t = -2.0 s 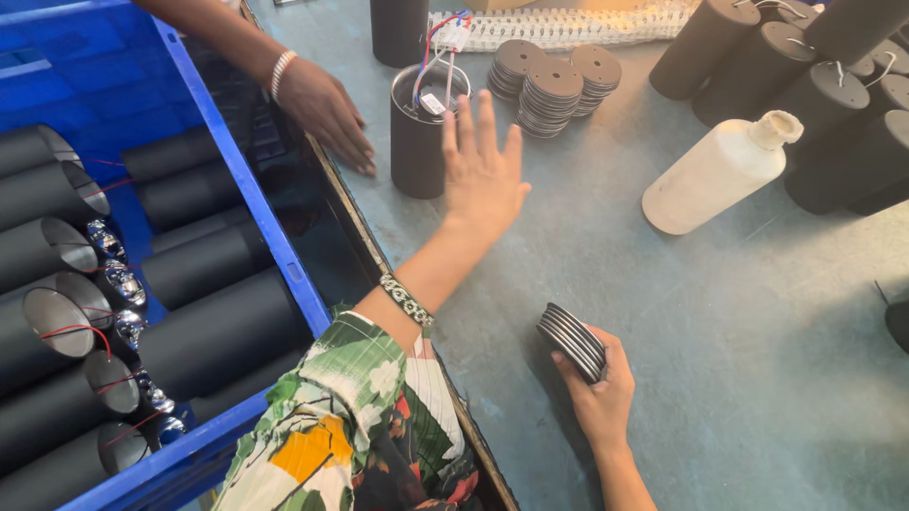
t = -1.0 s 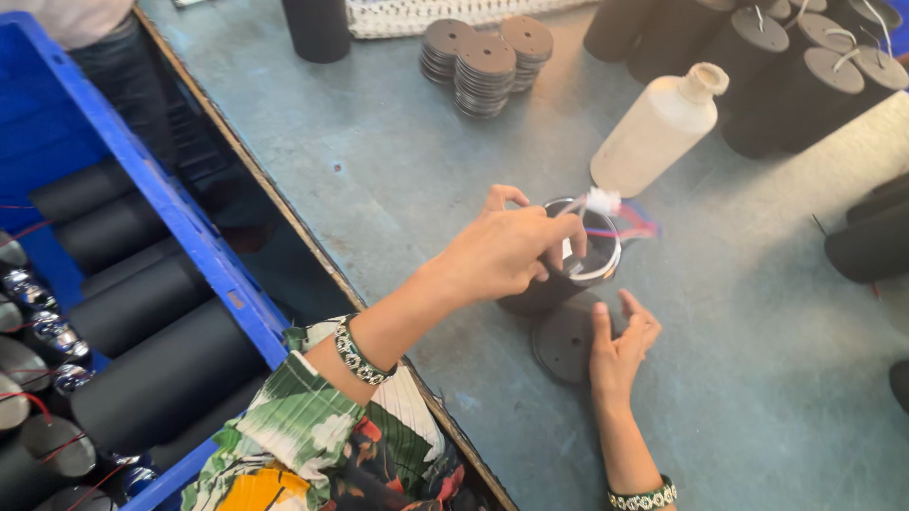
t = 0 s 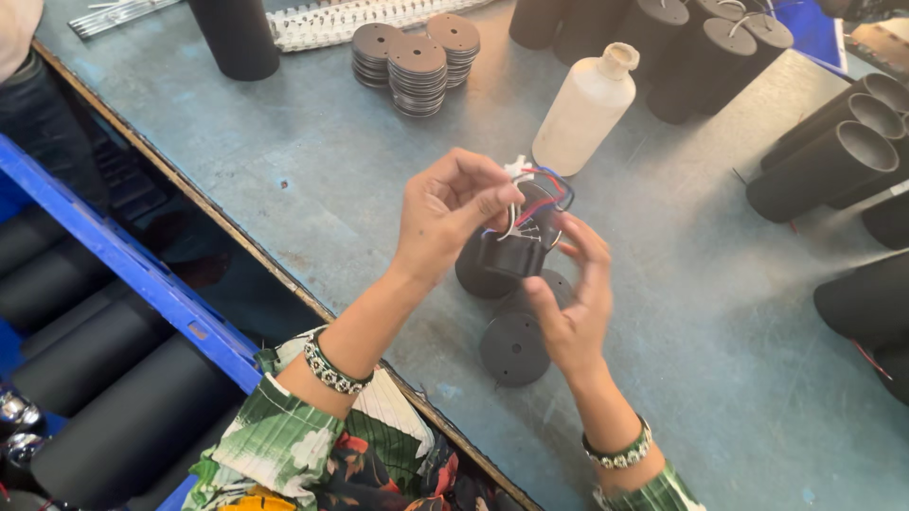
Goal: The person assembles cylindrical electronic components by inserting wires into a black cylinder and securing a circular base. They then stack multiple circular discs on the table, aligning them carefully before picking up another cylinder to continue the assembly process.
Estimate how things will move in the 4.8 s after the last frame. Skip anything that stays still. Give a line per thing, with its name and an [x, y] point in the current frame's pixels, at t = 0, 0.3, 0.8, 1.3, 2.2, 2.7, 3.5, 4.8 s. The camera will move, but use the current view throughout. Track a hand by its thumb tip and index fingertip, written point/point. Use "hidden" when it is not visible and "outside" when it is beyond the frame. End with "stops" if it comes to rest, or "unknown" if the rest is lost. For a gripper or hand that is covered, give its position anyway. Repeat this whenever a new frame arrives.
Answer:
round black wired driver module: [513, 251] [528, 276] [657, 382] [665, 408] [647, 355] [589, 366] [762, 279] [584, 298]
left hand: [505, 191]/[498, 177] [519, 205]/[515, 191] [618, 308]/[645, 253] [621, 327]/[627, 313] [629, 403]/[640, 326] [569, 392]/[592, 318] [720, 224]/[753, 171] [621, 282]/[609, 266]
right hand: [529, 280]/[569, 225] [526, 293]/[551, 242] [703, 361]/[620, 330] [706, 364]/[636, 372] [732, 375]/[684, 295] [632, 395]/[678, 287] [714, 324]/[786, 264] [638, 277]/[573, 278]

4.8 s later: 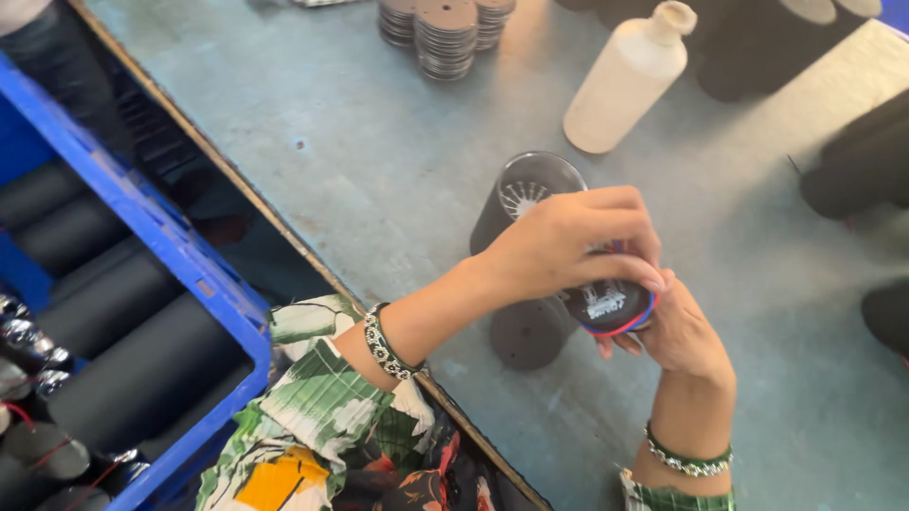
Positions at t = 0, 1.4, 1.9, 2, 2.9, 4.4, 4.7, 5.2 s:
black cylinder housing: [520, 216] [520, 216] [537, 240] [536, 239] [537, 235] [510, 215] stops
round black wired driver module: [611, 295] [573, 195] [586, 216] [586, 215] [563, 213] [527, 190] stops
black disc end cap: hidden hidden hidden hidden hidden [532, 329] [660, 264] [681, 215]
left hand: [655, 282]/[642, 263] [565, 225]/[596, 143] [542, 225]/[564, 187] [540, 226]/[552, 191] [531, 231]/[538, 177] [649, 266]/[664, 239] [642, 234]/[656, 148] [635, 231]/[645, 217]
right hand: [672, 275]/[599, 271] [571, 228]/[601, 169] [596, 229]/[596, 189] [593, 227]/[587, 191] [579, 265]/[584, 208] [514, 363]/[524, 303] [721, 293]/[676, 224] [759, 237]/[689, 171]

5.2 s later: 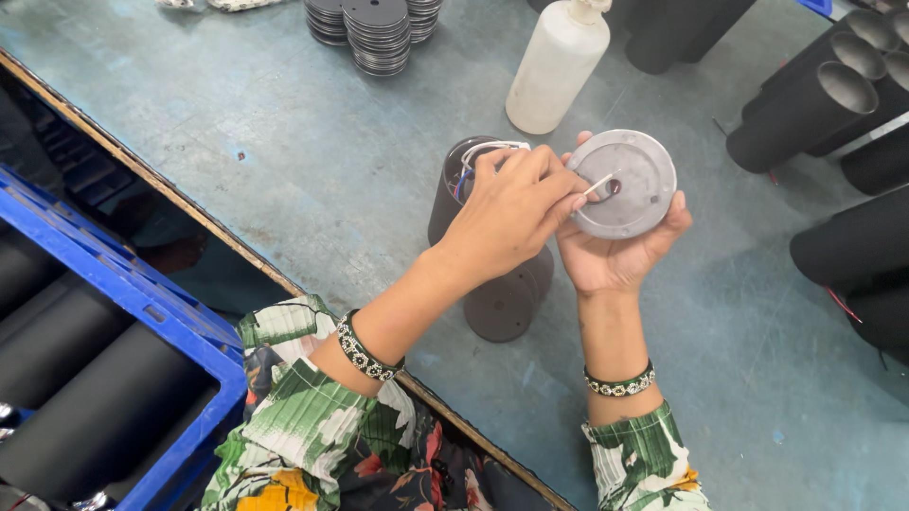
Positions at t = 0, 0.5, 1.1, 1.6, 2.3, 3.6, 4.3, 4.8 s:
black cylinder housing: [463, 199] [463, 199] [463, 199] [463, 199] [463, 199] [484, 220] [489, 223] [498, 217]
black disc end cap: [619, 185] [613, 190] [607, 189] [597, 187] [565, 166] [527, 157] [515, 180] [515, 157]
left hand: [578, 203]/[587, 189] [569, 204]/[567, 196] [561, 201]/[561, 197] [565, 205]/[565, 198] [541, 168]/[531, 118] [548, 194]/[538, 140] [525, 211]/[538, 155] [530, 172]/[535, 126]
right hand: [688, 197]/[621, 142] [679, 209]/[615, 144] [599, 232]/[617, 160] [598, 235]/[622, 148] [585, 147]/[577, 140] [595, 126]/[583, 134] [571, 203]/[555, 200] [511, 227]/[547, 166]

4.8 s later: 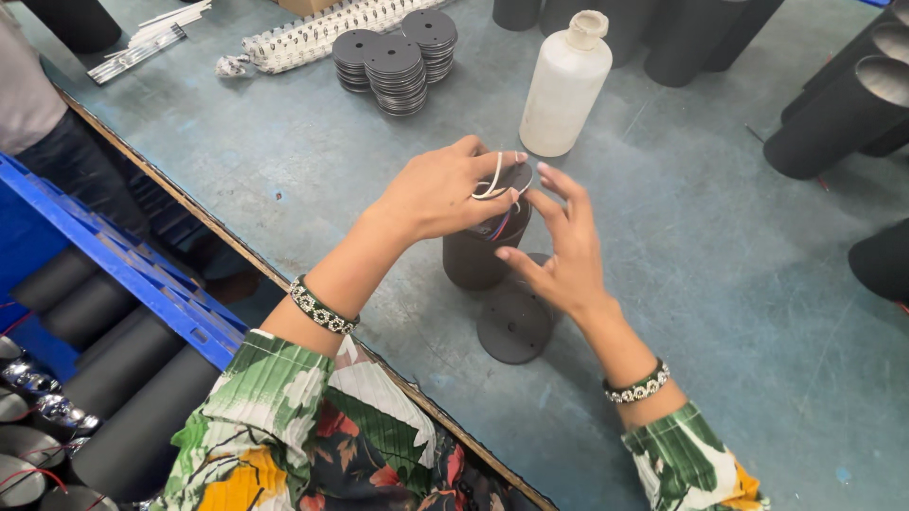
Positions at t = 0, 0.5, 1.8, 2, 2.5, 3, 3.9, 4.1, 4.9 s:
black cylinder housing: [481, 240] [480, 243] [474, 238] [471, 238] [479, 235] [462, 231] [489, 281] [491, 279] [472, 274]
black disc end cap: [498, 185] [497, 192] [495, 186] [492, 191] [496, 202] [433, 185] [416, 249] [417, 248] [406, 245]
left hand: [512, 197]/[518, 156] [510, 218]/[518, 159] [509, 214]/[511, 153] [509, 222]/[510, 162] [512, 234]/[523, 183] [457, 200]/[444, 153] [404, 222]/[439, 196] [400, 230]/[435, 197] [392, 226]/[420, 193]
right hand: [498, 248]/[528, 190] [497, 253]/[521, 191] [497, 252]/[515, 190] [520, 251]/[535, 206] [537, 273]/[545, 249] [504, 334]/[582, 248] [508, 341]/[598, 278] [525, 333]/[607, 264] [562, 261]/[549, 234]

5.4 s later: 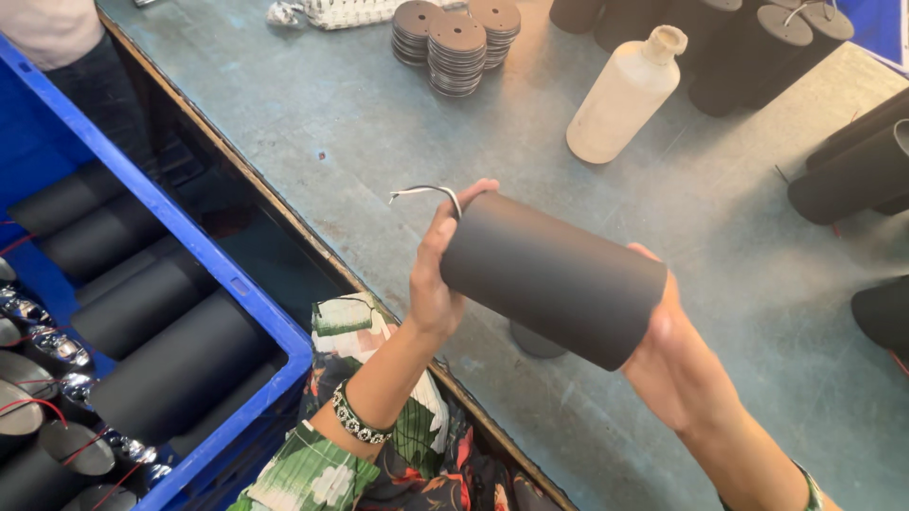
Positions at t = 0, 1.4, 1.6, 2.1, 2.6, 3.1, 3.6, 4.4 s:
black cylinder housing: [552, 280] [537, 285] [546, 290] [564, 295] [575, 304] [584, 318] [600, 306] [584, 333]
black disc end cap: [460, 236] [474, 263] [473, 265] [483, 260] [491, 267] [522, 286] [499, 269] [484, 287]
left hand: [444, 219]/[489, 183] [473, 230]/[493, 230] [472, 232]/[500, 235] [475, 236]/[506, 218] [479, 251]/[507, 225] [530, 299]/[531, 249] [487, 257]/[516, 235] [465, 269]/[504, 243]
right hand: [610, 330]/[646, 236] [554, 320]/[599, 269] [566, 333]/[614, 277] [592, 345]/[646, 285] [611, 357]/[658, 297] [649, 303]/[607, 298] [631, 367]/[689, 295] [607, 401]/[663, 341]

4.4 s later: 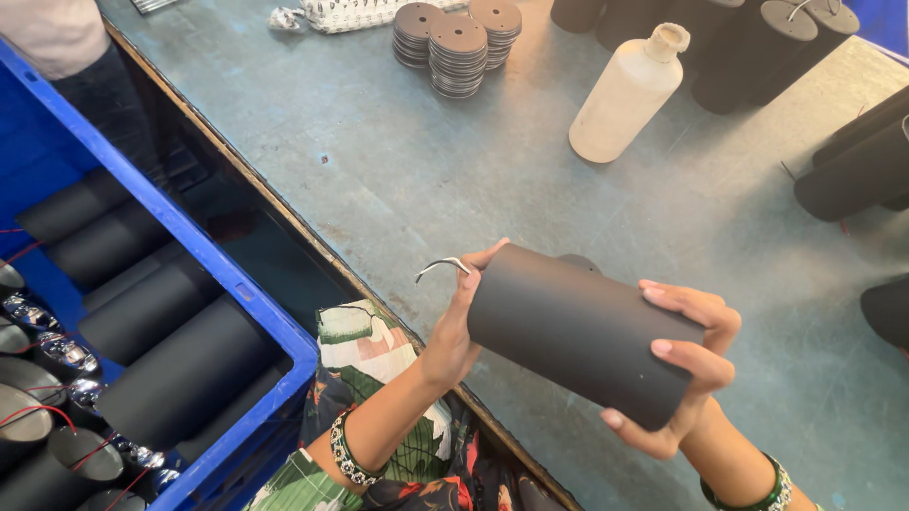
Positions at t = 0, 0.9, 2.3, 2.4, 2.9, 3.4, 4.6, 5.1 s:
black cylinder housing: [585, 335] [534, 286] [692, 54] stops
small stack of black discs: [575, 264] [575, 264] [575, 264] [575, 264] [559, 302] [565, 310] [576, 301] [569, 300]
black disc end cap: [484, 290] [525, 224] [705, 22] stops
left hand: [464, 272]/[504, 246] [529, 323]/[503, 245] [512, 389]/[529, 367] [511, 379]/[532, 356] [532, 413]/[538, 354] [531, 413]/[537, 356] [526, 368]/[557, 300] [523, 367]/[559, 296]
right hand: [609, 405]/[665, 344] [559, 347]/[562, 256] [657, 124]/[666, 117] [650, 137]/[651, 133] [551, 326]/[572, 256] [539, 337]/[567, 282] [543, 340]/[566, 285] [535, 361]/[576, 278]

